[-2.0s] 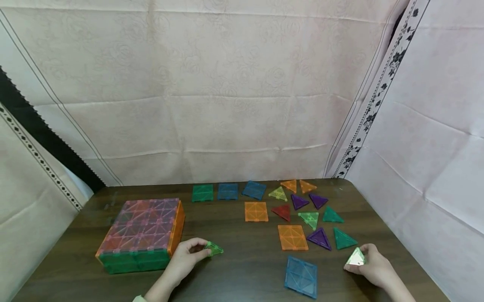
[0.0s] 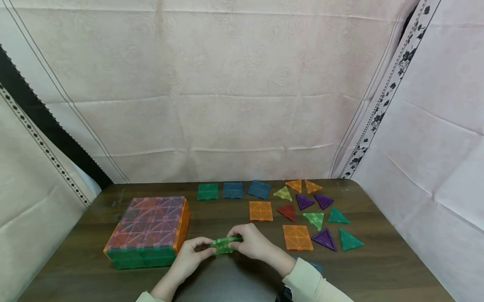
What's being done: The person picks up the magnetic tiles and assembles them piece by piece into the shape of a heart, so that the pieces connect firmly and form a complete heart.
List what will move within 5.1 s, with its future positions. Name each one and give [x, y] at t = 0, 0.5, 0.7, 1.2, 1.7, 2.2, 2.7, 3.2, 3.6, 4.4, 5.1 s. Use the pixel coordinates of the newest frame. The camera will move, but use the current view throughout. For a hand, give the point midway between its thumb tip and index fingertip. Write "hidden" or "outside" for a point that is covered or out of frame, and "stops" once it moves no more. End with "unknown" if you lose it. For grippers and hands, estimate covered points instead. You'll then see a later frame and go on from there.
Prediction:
purple triangle tile: [325, 239] [325, 239] [325, 239] [325, 239] [325, 239] [324, 240] [327, 241] [319, 236] [280, 236] [241, 249] [244, 239]
left hand: [215, 246] [220, 245] [220, 245] [219, 246] [219, 246] [219, 247] [219, 246] [219, 246] [219, 245] [219, 246] [222, 237]
right hand: [225, 245] [223, 247] [227, 244] [290, 231] [324, 237] [321, 239] [321, 241] [317, 231] [278, 232] [244, 248] [245, 237]

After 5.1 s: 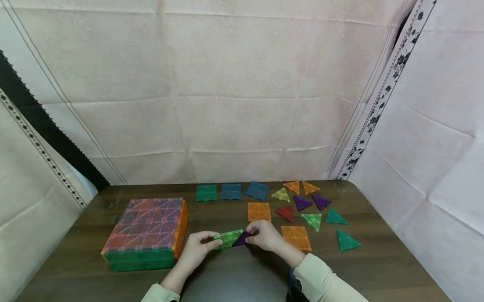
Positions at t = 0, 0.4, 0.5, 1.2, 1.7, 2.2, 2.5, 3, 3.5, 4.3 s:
dark green triangle tile: [346, 242] [346, 242] [346, 242] [346, 242] [346, 240] [346, 236] [337, 236] [302, 235] [264, 255] [248, 262]
left hand: [221, 238] [221, 238] [221, 239] [221, 239] [221, 239] [222, 241] [220, 237] [217, 229] [242, 249] [246, 258]
right hand: [244, 238] [269, 227] [292, 225] [340, 239] [339, 240] [338, 235] [333, 231] [298, 232] [261, 250] [245, 262]

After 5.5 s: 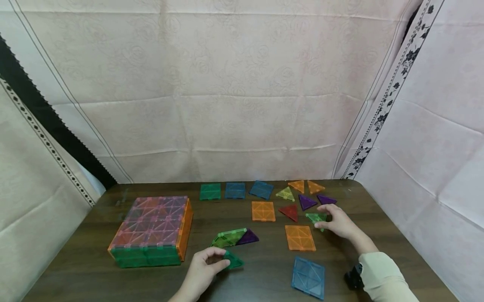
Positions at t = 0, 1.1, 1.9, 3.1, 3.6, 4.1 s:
light green triangle tile: [317, 219] [317, 219] [310, 212] [240, 257] stops
right hand: [313, 216] [314, 219] [309, 210] [239, 257] [237, 260] [259, 239]

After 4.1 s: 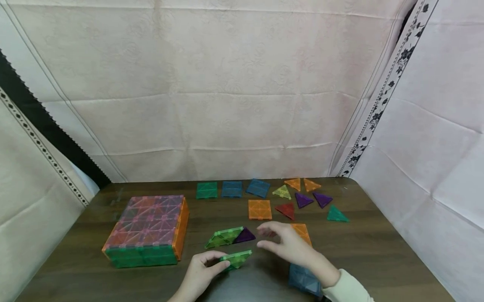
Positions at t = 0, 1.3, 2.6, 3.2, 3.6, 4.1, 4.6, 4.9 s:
dark green triangle tile: [337, 215] [335, 213] [302, 220] [260, 259] [253, 261] stops
right hand: [256, 237] [331, 211] [302, 217] [262, 256] [254, 260] [256, 257] [289, 263] [297, 275]

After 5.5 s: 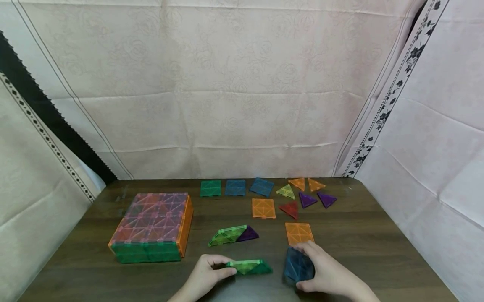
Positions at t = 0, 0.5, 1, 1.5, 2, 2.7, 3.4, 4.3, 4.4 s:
light green triangle tile: [219, 237] [219, 237] [219, 237] [219, 237] [219, 237] [226, 239] [229, 242] stops
light green triangle tile: [234, 232] [234, 232] [234, 232] [234, 232] [234, 232] [238, 236] [241, 239] stops
purple triangle tile: [248, 234] [248, 234] [248, 234] [248, 234] [248, 234] [251, 239] [253, 243] stops
dark green triangle tile: [231, 268] [231, 272] [233, 274] [231, 277] stops
dark green triangle tile: [260, 268] [263, 275] [264, 278] [263, 277] [263, 274] stops
blue square tile: [298, 267] [279, 257] [273, 259] [273, 257] [270, 253] [268, 250] [266, 251] [268, 256] [268, 256]
left hand: [236, 267] [238, 273] [238, 275] [227, 238] [226, 228] [233, 237] [237, 241] [231, 243] [231, 243]
right hand: [292, 266] [273, 256] [267, 257] [266, 256] [265, 252] [263, 249] [262, 250] [294, 233] [294, 233]

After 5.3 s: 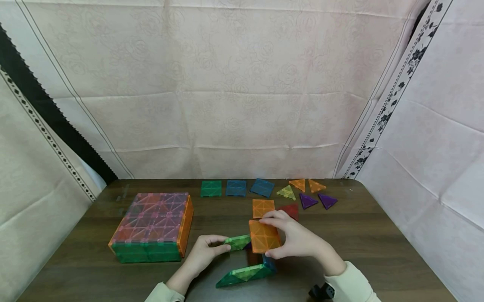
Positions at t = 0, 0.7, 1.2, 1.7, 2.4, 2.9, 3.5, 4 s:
light green triangle tile: hidden [226, 243] [226, 243] [226, 243] [237, 247] [253, 242] stops
dark green triangle tile: [229, 279] [229, 279] [229, 279] [229, 279] [242, 280] [257, 275] stops
light green triangle tile: [247, 272] [247, 272] [247, 272] [247, 272] [259, 276] [274, 273] stops
dark green triangle tile: [262, 272] [262, 272] [262, 272] [262, 272] [275, 279] [290, 277] stops
blue square tile: [269, 262] [269, 262] [269, 262] [268, 253] [281, 254] [296, 252] stops
orange square tile: [265, 237] [245, 254] [247, 253] [247, 253] [260, 253] [276, 251] stops
right hand: [260, 237] [240, 254] [249, 234] [256, 239] [267, 251] [282, 250] stops

